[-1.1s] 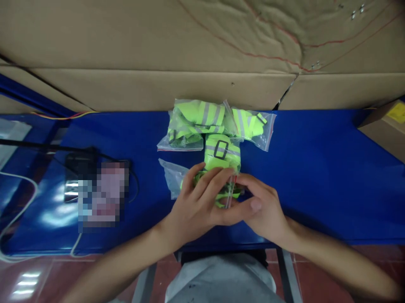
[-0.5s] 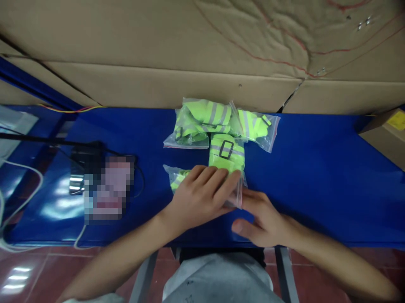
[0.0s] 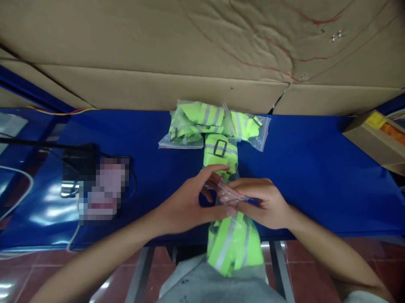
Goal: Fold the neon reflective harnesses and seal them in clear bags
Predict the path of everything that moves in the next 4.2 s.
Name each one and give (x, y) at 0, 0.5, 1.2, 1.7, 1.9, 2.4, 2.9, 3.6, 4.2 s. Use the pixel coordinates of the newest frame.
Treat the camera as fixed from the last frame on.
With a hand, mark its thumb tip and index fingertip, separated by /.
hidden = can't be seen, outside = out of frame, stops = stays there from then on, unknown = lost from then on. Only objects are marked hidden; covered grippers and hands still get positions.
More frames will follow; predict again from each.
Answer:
clear zip bag with neon harness: (234, 236) (227, 209) (216, 212) (212, 209) (212, 210) (213, 211) (214, 213) (217, 220) (218, 225)
left hand: (234, 215)/(231, 179) (218, 199)/(206, 180) (214, 183)/(225, 186) (213, 177)/(218, 177) (214, 179)/(220, 179) (214, 179)/(223, 182) (217, 183)/(224, 184) (220, 190)/(228, 189) (224, 195)/(232, 194)
right hand: (231, 207)/(220, 207) (245, 192)/(240, 182) (249, 183)/(254, 177) (245, 178)/(250, 182) (245, 180)/(250, 184) (244, 183)/(248, 186) (241, 187)/(244, 188) (237, 192)/(240, 192) (234, 195)/(235, 195)

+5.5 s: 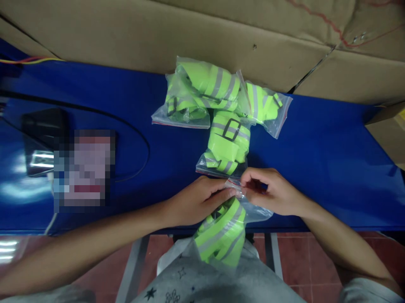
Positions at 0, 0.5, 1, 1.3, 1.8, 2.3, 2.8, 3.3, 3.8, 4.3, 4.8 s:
clear zip bag with neon harness: (224, 227) (223, 227) (223, 228) (223, 229) (223, 233) (224, 234) (224, 236) (271, 175) (308, 132) stops
left hand: (237, 190)/(240, 201) (236, 191)/(241, 201) (235, 192)/(234, 205) (234, 191)/(231, 204) (237, 199)/(234, 206) (236, 199)/(232, 206) (238, 199)/(229, 209) (233, 206)/(239, 171) (221, 179)/(225, 179) (218, 175)/(223, 175) (224, 184)/(232, 179)
right hand: (243, 193)/(245, 194) (242, 194)/(244, 194) (239, 196)/(241, 195) (239, 196)/(244, 196) (239, 197)/(242, 197) (239, 197)/(243, 198) (236, 198)/(238, 197) (302, 134)/(299, 138) (337, 121)/(345, 115) (256, 163)/(263, 172) (235, 184)/(235, 183)

